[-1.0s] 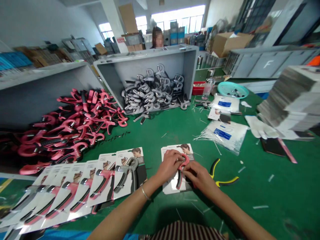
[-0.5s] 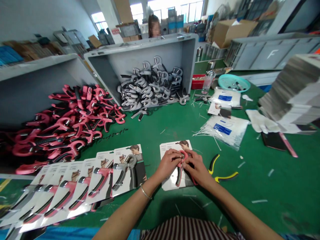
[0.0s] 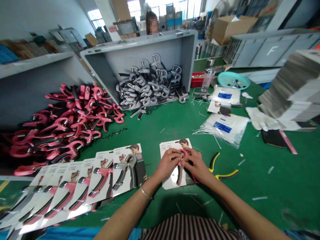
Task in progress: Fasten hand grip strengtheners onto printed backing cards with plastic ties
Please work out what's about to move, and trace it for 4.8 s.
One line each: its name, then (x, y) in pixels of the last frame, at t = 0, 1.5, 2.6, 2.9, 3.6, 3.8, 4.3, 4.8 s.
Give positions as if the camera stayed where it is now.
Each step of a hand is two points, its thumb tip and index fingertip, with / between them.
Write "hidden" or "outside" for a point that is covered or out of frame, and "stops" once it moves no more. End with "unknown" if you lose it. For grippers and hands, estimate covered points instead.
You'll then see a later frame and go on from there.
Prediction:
pink hand grip strengthener: (183, 161) (177, 152) (174, 151) (175, 150) (178, 150) (178, 150) stops
printed backing card: (175, 165) (171, 159) (175, 158) (175, 155) stops
left hand: (181, 158)/(185, 157) (185, 169)/(188, 171) (162, 163)/(165, 162) (172, 163)/(174, 161) (174, 164)/(176, 164) (174, 164)/(175, 164) (173, 162)/(172, 165) (170, 162)/(171, 164)
right hand: (182, 162)/(183, 165) (177, 150)/(173, 146) (177, 163)/(176, 165) (177, 161)/(176, 162) (180, 162)/(181, 165) (180, 162)/(181, 165) (177, 161)/(177, 164) (175, 161)/(175, 162)

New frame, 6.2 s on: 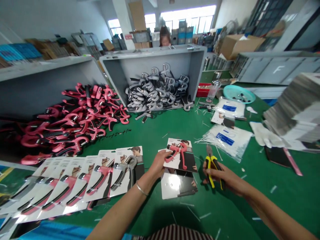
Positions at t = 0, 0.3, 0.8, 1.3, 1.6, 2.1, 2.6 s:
pink hand grip strengthener: (178, 153) (175, 153) (174, 154) (162, 142) (163, 143) (156, 144) (127, 167)
printed backing card: (179, 156) (175, 157) (174, 158) (161, 144) (161, 145) (155, 145) (126, 170)
yellow-handled cutting pliers: (211, 165) (194, 159) (189, 160) (180, 164) (179, 164) (179, 192) (213, 183)
left hand: (174, 151)/(172, 155) (170, 153)/(171, 154) (168, 154)/(167, 156) (157, 148)/(156, 150) (158, 150)/(157, 151) (147, 150)/(147, 151) (152, 167)/(149, 160)
right hand: (209, 168)/(204, 166) (196, 161)/(190, 152) (191, 163)/(190, 162) (179, 169)/(179, 160) (177, 168)/(177, 160) (178, 192)/(178, 191) (204, 161)/(204, 157)

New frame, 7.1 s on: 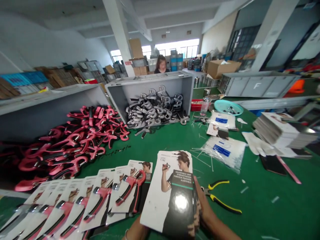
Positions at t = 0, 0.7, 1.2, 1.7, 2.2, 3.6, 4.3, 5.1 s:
stack of printed backing cards: (171, 193) (173, 190) (175, 187) stops
printed backing card: (170, 192) (173, 188) (175, 185) (175, 185) (175, 185) (153, 176) (162, 183) (161, 182)
white plastic zip tie: hidden hidden (195, 146) (178, 158) (174, 147) (171, 153) (165, 164) (163, 164)
right hand: (195, 183)/(184, 176) (201, 161)/(201, 160) (199, 153)/(201, 155) (185, 148)/(188, 151) (174, 149)/(171, 150) (165, 156)/(164, 156) (163, 165)/(162, 167) (162, 164)/(161, 166)

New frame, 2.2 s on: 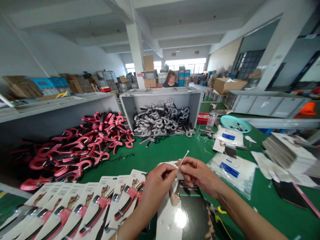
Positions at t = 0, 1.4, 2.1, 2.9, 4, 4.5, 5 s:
printed backing card: (181, 205) (158, 191) (167, 200) (166, 199) (155, 185) (150, 186) (155, 193)
white plastic zip tie: (182, 162) (179, 168) (173, 180) (170, 179) (159, 177) (157, 179) (162, 183)
left hand: (176, 171)/(177, 173) (143, 178)/(146, 176) (153, 198)/(158, 179) (158, 199)/(163, 201) (148, 189)/(150, 177) unknown
right hand: (182, 165)/(179, 165) (172, 171)/(171, 171) (171, 181)/(169, 182) (170, 180)/(168, 182) (162, 187)/(157, 179) (164, 187)/(157, 180) (164, 185)/(162, 187)

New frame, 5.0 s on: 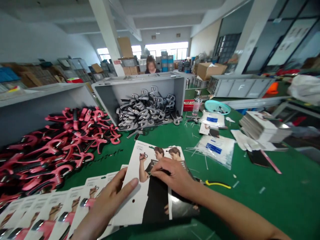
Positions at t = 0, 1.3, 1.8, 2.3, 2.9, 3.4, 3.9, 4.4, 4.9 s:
printed backing card: (145, 183) (160, 163) (158, 172) (163, 176) (167, 176) (169, 178) (174, 178) (167, 180) (162, 178)
white plastic zip tie: (151, 172) (161, 164) (166, 174) (162, 179) (166, 174) hidden hidden hidden (168, 171)
white plastic zip tie: hidden (191, 138) (170, 158) (157, 155) (154, 154) (158, 142) (155, 139) (149, 137) (148, 141)
left hand: (135, 175)/(137, 167) (146, 172)/(145, 161) (134, 155)/(140, 161) (146, 153)/(148, 160) (152, 150)/(152, 159) (144, 148)/(155, 155) (157, 166)/(157, 164) (148, 162)/(150, 158) (152, 163)/(151, 167)
right hand: (153, 174)/(152, 176) (201, 143)/(200, 142) (166, 158)/(161, 158) (151, 158)/(152, 157) (155, 155)/(153, 156) (155, 153)/(157, 154) (150, 148)/(153, 150) (143, 146)/(145, 148) (146, 147)/(148, 149)

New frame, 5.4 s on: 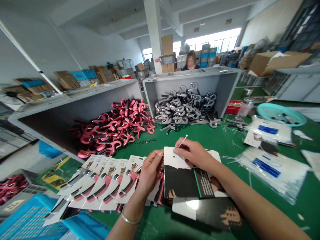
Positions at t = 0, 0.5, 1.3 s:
white plastic zip tie: (182, 143) (176, 150) (172, 156)
left hand: (164, 156)/(167, 157) (166, 175)/(171, 172) (170, 167)/(174, 166)
right hand: (176, 151)/(178, 153) (175, 151)/(176, 153) (173, 158)/(172, 157)

